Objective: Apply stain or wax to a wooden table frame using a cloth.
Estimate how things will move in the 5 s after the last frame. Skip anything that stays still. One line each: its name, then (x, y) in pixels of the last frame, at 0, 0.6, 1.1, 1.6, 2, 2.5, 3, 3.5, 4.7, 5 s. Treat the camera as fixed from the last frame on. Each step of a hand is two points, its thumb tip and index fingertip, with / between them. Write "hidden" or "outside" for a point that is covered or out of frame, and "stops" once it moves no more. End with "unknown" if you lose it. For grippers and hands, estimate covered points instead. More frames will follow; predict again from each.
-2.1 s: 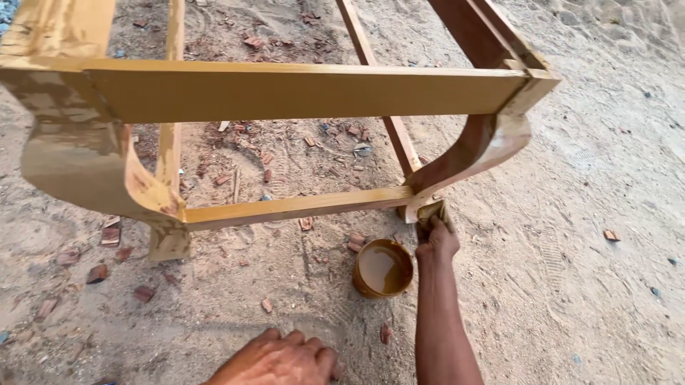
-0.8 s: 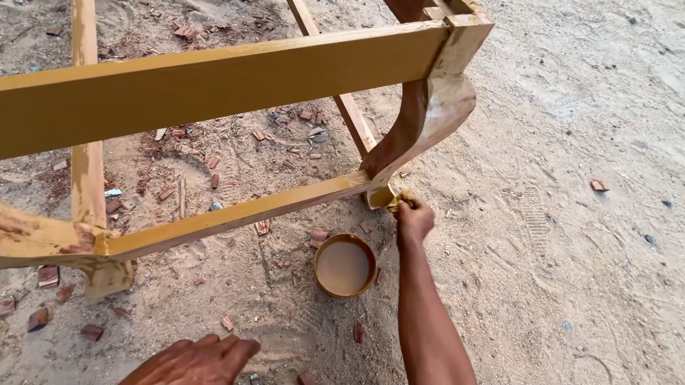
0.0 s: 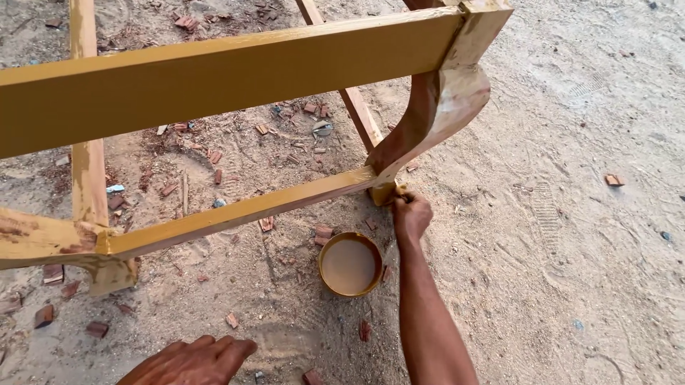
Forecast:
ochre stain-soaked cloth: (397, 192) (383, 189) (423, 177) (393, 185) (396, 176) (366, 170) (296, 180) (359, 163) (132, 230) (135, 268)
left hand: outside/(246, 345) outside/(243, 351) outside/(239, 350) outside/(234, 353) outside/(236, 351) outside/(225, 377) outside/(237, 382) outside outside outside
right hand: (401, 199)/(400, 195) (386, 187)/(389, 185) (426, 174)/(429, 169) (397, 180)/(397, 178) (397, 180)/(399, 170) (365, 165)/(364, 162) (297, 183)/(290, 180) (360, 165)/(355, 158) (135, 228)/(136, 216) (144, 256)/(144, 260)

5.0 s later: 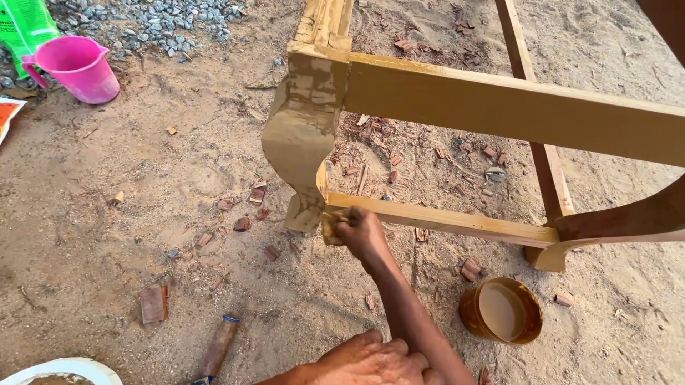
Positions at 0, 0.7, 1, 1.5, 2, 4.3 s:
ochre stain-soaked cloth: (335, 225) (338, 205) (337, 189) (445, 187) (522, 293) (340, 169)
left hand: outside/(419, 378) (414, 379)/(417, 372) (412, 379)/(423, 371) outside outside (438, 342)/(432, 327)
right hand: (346, 219)/(341, 222) (344, 207)/(342, 201) (342, 193)/(345, 183) (460, 187)/(450, 173) (526, 300)/(522, 289) (344, 164)/(342, 159)

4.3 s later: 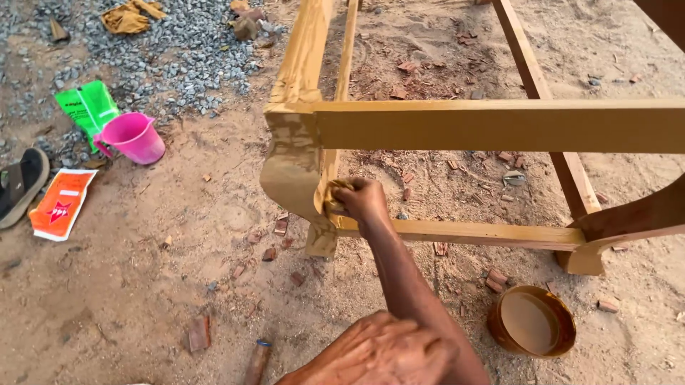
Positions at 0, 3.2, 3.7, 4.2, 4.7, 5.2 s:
ochre stain-soaked cloth: (336, 197) (350, 185) (351, 165) (363, 201) (346, 176) (350, 172)
right hand: (338, 191)/(337, 186) (354, 183)/(353, 179) (358, 152)/(354, 150) (370, 202)/(361, 196) (347, 180)/(344, 172) (357, 166)/(354, 154)

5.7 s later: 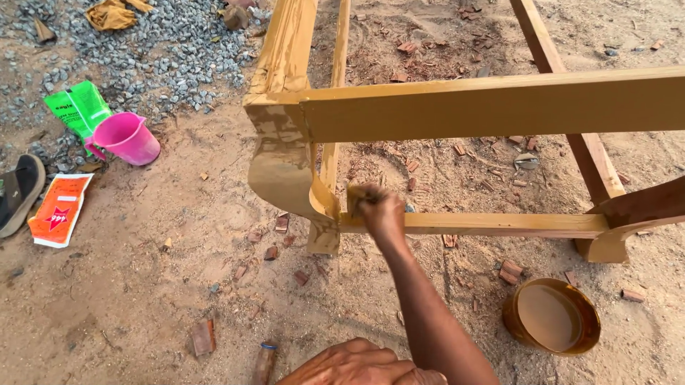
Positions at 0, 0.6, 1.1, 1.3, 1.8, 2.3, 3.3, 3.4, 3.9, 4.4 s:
ochre stain-soaked cloth: (359, 199) (367, 214) (343, 216) (328, 204) (356, 179) (327, 196) (360, 176) (339, 192) (365, 202) (337, 195)
left hand: outside/(433, 377) outside/(440, 381) outside outside outside outside outside outside outside outside
right hand: (359, 193)/(353, 190) (368, 219)/(366, 209) (349, 221)/(347, 208) (338, 213)/(332, 198) (369, 175)/(367, 163) (330, 197)/(332, 191) (365, 169)/(368, 162) (352, 180)/(354, 173) (371, 202)/(371, 192) (348, 193)/(337, 184)

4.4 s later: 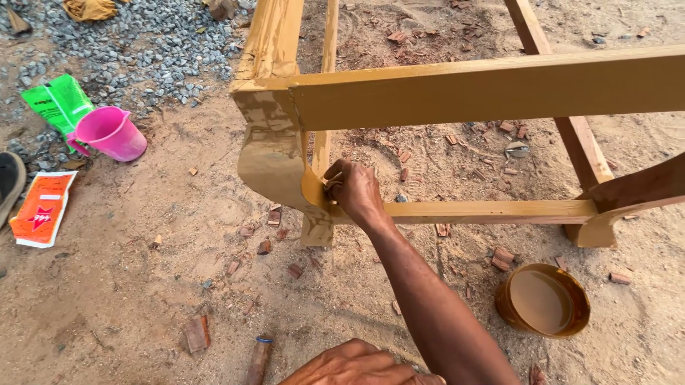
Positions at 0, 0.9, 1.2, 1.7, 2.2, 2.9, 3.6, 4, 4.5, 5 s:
ochre stain-soaked cloth: (331, 186) (353, 178) (355, 193) (329, 189) (363, 145) (345, 198) (372, 195) (359, 208) (505, 231) (577, 290)
left hand: outside/(425, 372) outside/(434, 380) outside/(433, 376) outside/(431, 371) outside/(438, 372) outside/(441, 373) outside (394, 384)/outside outside outside/(343, 362)
right hand: (341, 183)/(330, 174) (356, 177)/(347, 169) (357, 188)/(355, 183) (332, 190)/(332, 178) (366, 141)/(366, 126) (346, 195)/(342, 201) (375, 193)/(371, 188) (358, 207)/(357, 211) (507, 229)/(480, 216) (586, 295)/(570, 276)

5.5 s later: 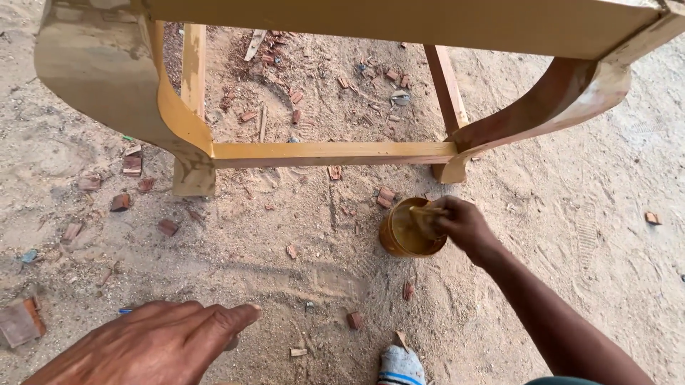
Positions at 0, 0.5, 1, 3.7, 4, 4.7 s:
ochre stain-soaked cloth: (427, 219) (450, 220) (450, 225) (473, 173) (431, 173) (472, 151)
small round stain container: (413, 228) (413, 228) (430, 231) (449, 249) stops
left hand: (227, 382)/(236, 311) (355, 270)/(353, 253) (422, 268)/(405, 206) unknown
right hand: (433, 220)/(430, 214) (460, 215)/(452, 207) (455, 227)/(453, 220) (468, 170)/(475, 164) (422, 172)/(429, 165) (464, 145)/(463, 141)

